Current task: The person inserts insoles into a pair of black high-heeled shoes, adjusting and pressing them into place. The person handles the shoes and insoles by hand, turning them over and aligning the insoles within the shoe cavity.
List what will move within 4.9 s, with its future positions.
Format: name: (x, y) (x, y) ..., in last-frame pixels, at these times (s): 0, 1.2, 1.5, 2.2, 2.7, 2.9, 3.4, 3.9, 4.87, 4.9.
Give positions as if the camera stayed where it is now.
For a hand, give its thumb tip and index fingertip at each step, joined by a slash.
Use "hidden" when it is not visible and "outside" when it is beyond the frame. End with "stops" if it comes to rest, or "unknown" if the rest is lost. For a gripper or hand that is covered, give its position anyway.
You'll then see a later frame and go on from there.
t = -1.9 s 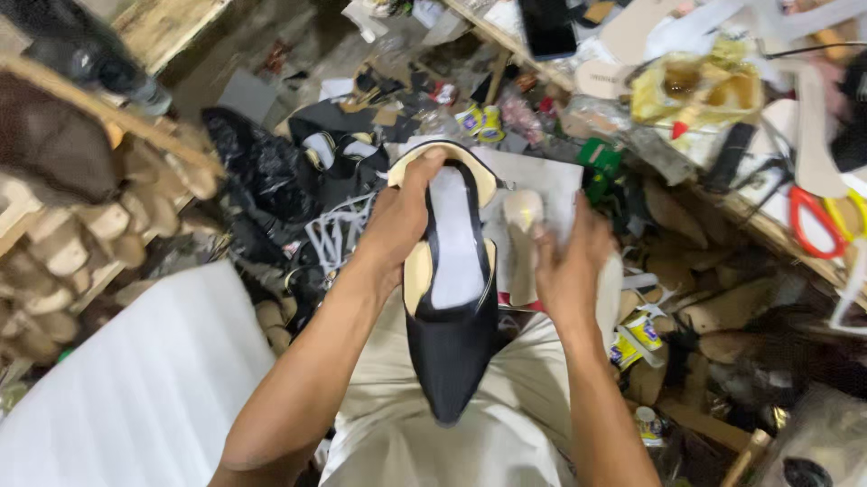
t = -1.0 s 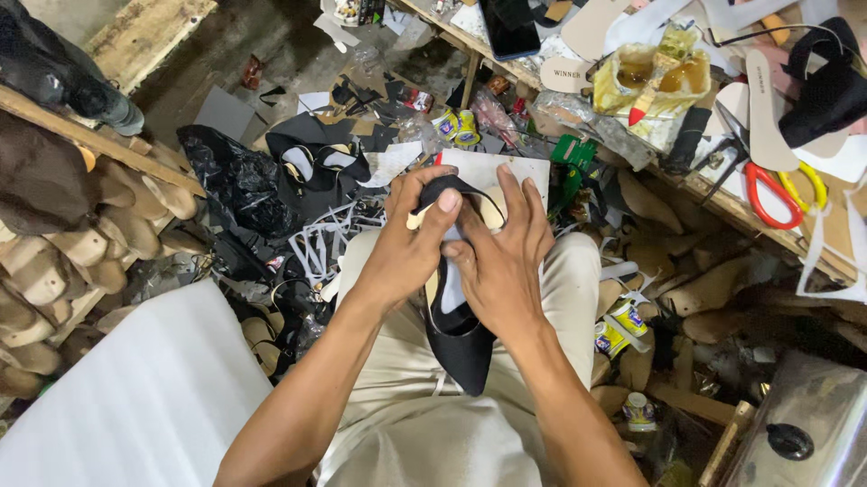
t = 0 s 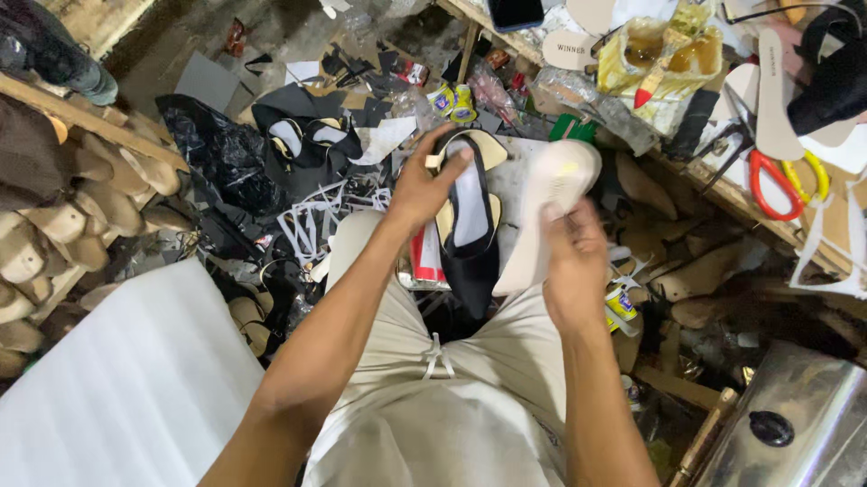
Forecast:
black pointed high-heeled shoe: (469, 227) (455, 221) (455, 219) (439, 218) (429, 214) (433, 211) (435, 200) (430, 192) (441, 193) (442, 194)
beige insole: (545, 214) (457, 199) (456, 196) (447, 191) (435, 187) (439, 184) (441, 171) (432, 164) (444, 170) (445, 169)
left hand: (464, 154)/(452, 124) (451, 142)/(446, 125) (444, 133)/(445, 122) (442, 129)/(443, 117) (429, 123)/(433, 112) (434, 120)/(438, 109) (437, 109)/(441, 99) (431, 127)/(417, 88) (446, 98)/(438, 90) (447, 97)/(439, 89)
right hand: (549, 211)/(546, 208) (464, 164)/(464, 188) (462, 164)/(467, 190) (455, 188)/(473, 175) (437, 187)/(459, 173) (438, 182)/(458, 167) (443, 171)/(463, 157) (436, 164)/(458, 151) (448, 146)/(458, 161) (448, 146)/(458, 161)

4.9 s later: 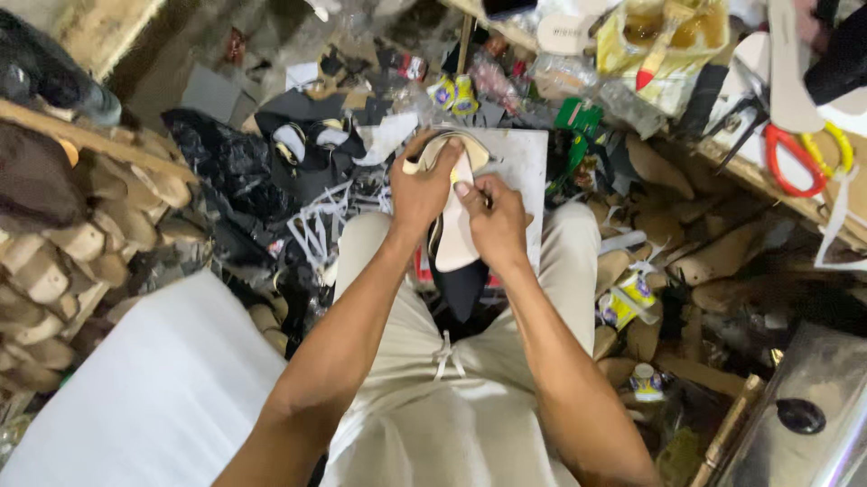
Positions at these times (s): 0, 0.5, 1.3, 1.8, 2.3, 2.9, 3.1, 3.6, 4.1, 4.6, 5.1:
black pointed high-heeled shoe: (455, 227) (447, 241) (445, 236) (448, 243) (448, 250) (463, 251) (465, 246) (489, 253) (495, 248) (489, 248) (472, 223)
beige insole: (457, 206) (448, 218) (444, 217) (451, 212) (450, 217) (467, 235) (466, 225) (487, 238) (492, 231) (487, 227) (472, 202)
left hand: (455, 145)/(448, 137) (432, 161)/(436, 148) (426, 170)/(428, 148) (432, 159)/(433, 139) (432, 165)/(434, 155) (446, 197)/(441, 178) (447, 200)/(443, 178) (464, 185)/(462, 171) (470, 172)/(472, 167) (466, 157)/(473, 141) (450, 158)/(450, 145)
right hand: (458, 186)/(468, 197) (453, 200)/(463, 204) (447, 157)/(451, 149) (453, 219)/(469, 200) (449, 233)/(460, 218) (494, 240)/(492, 234) (484, 256)/(480, 241) (501, 228)/(509, 212) (526, 230)/(492, 181) (507, 216)/(486, 163) (490, 214)/(488, 179)

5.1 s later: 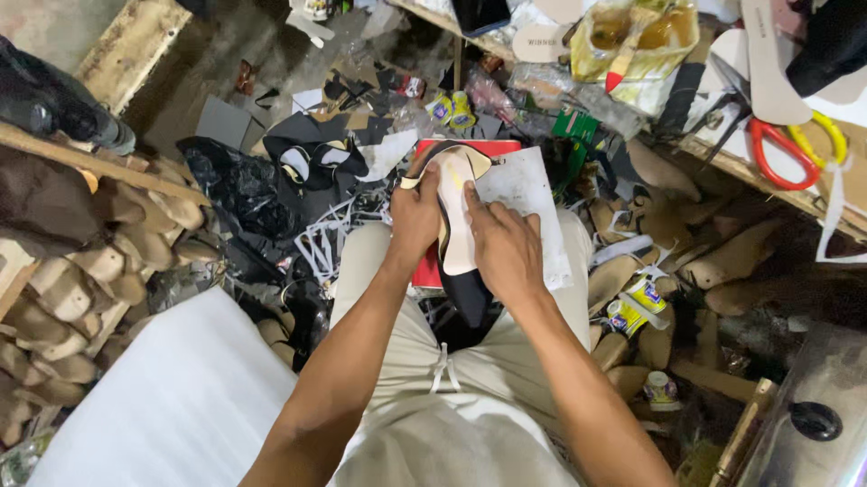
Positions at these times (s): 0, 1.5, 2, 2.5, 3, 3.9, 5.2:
black pointed high-heeled shoe: (458, 234) (468, 218) (446, 213) (450, 209) (449, 208) (475, 211) (466, 258)
beige insole: (457, 214) (451, 236) (443, 230) (446, 231) (442, 244) (465, 234) (457, 288)
left hand: (434, 173)/(435, 160) (335, 235)/(371, 196) (446, 258)/(457, 229) (441, 254)/(444, 222) (436, 252)/(445, 232) (440, 235)/(453, 246) (449, 241)/(446, 215)
right hand: (473, 225)/(468, 190) (514, 119)/(519, 129) (439, 203)/(451, 150) (443, 212)/(459, 181) (444, 215)/(460, 188) (472, 239)/(469, 228) (468, 247)/(477, 225)

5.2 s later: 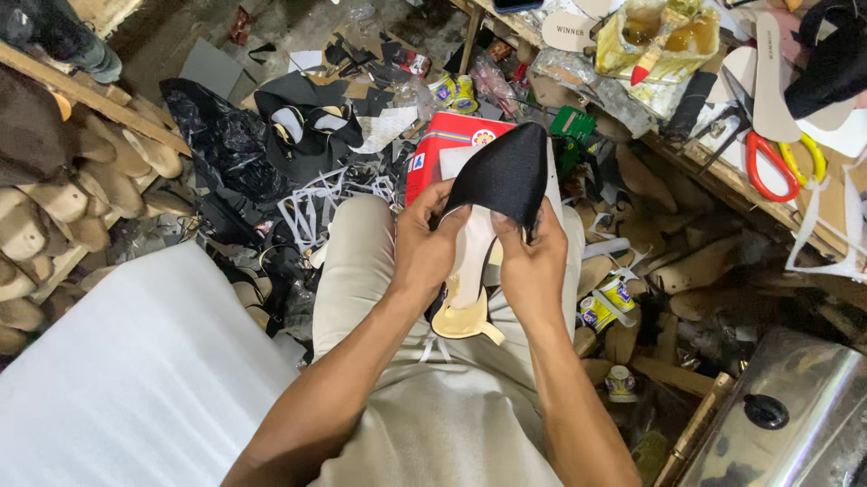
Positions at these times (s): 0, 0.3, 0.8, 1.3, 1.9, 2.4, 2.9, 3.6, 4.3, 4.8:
black pointed high-heeled shoe: (485, 225) (488, 219) (487, 190) (486, 197) (517, 194) (486, 202) (493, 188) (496, 178) (501, 186) (509, 184)
beige insole: (473, 254) (477, 249) (474, 216) (472, 221) (495, 225) (471, 232) (483, 222) (491, 192) (497, 202) (506, 201)
left hand: (469, 206)/(468, 180) (478, 208)/(470, 181) (462, 178)/(459, 157) (466, 184)/(469, 163) (485, 210)/(477, 183) (475, 182)/(478, 159) (484, 176)/(479, 167) (481, 186)/(465, 150) (488, 198)/(456, 167) (494, 194)/(466, 159)
right hand: (493, 212)/(502, 192) (500, 205)/(521, 172) (481, 194)/(523, 145) (503, 186)/(509, 165) (506, 177)/(541, 153) (496, 186)/(512, 160) (517, 172)/(531, 145) (723, 241)/(736, 212) (518, 185)/(529, 199) (514, 183)/(513, 191)

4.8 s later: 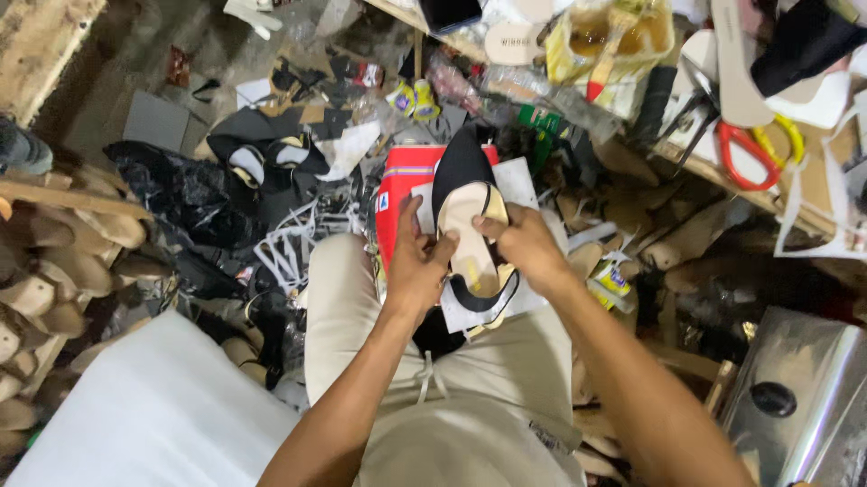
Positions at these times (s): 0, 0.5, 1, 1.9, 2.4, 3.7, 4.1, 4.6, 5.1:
black pointed high-heeled shoe: (470, 219) (472, 210) (474, 204) (497, 196) (499, 250) (486, 207) (462, 189) (466, 206) (369, 194)
beige insole: (470, 238) (472, 230) (475, 223) (494, 217) (499, 249) (487, 191) (463, 194) (469, 180) (356, 163)
stained white sheet: (504, 243) (504, 243) (504, 243) (504, 243) (504, 243) (504, 243) (570, 200) (617, 168) (478, 209)
left hand: (455, 236)/(419, 198) (461, 210)/(427, 168) (450, 197)/(429, 162) (480, 183)/(452, 148) (484, 192)/(489, 202) (484, 188)/(455, 147) (457, 183)/(416, 151) (470, 170)/(437, 131) (355, 174)/(334, 147)
right hand: (476, 219)/(477, 223) (477, 203)/(479, 223) (484, 189)/(503, 199) (487, 171)/(513, 112) (547, 227)/(540, 195) (566, 149)/(563, 160) (539, 68)/(529, 73) (641, 204)/(624, 203) (516, 196)/(533, 162)

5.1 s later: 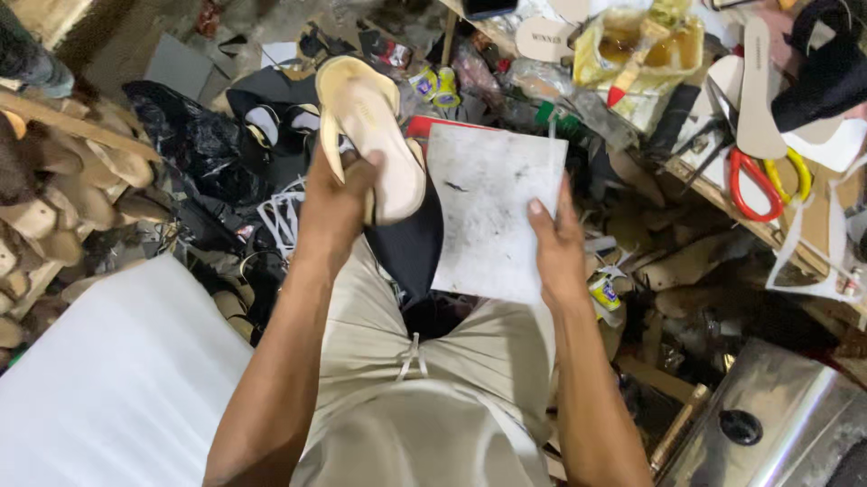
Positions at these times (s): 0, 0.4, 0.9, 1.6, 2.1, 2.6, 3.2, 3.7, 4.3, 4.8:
black pointed high-heeled shoe: (386, 183) (437, 208) (438, 199) (437, 213) (438, 218) (440, 219) (445, 226) (447, 222) (442, 231) (508, 210)
beige insole: (378, 149) (440, 173) (443, 174) (438, 178) (441, 192) (444, 200) (451, 205) (453, 198) (447, 208) (489, 231)
left hand: (375, 160)/(357, 129) (438, 178)/(408, 132) (434, 182)/(421, 170) (425, 173)/(422, 176) (431, 140)/(425, 123) (436, 143)/(439, 131) (449, 146)/(445, 138) (450, 145)/(442, 135) (442, 150)/(428, 145) (399, 260)/(386, 207)
right hand: (533, 206)/(555, 174) (503, 184)/(529, 158) (477, 192)/(478, 179) (449, 171)/(453, 177) (456, 145)/(453, 132) (457, 143)/(457, 142) (467, 174)/(468, 141) (461, 155)/(473, 144) (464, 247)/(491, 199) (608, 154)/(584, 164)

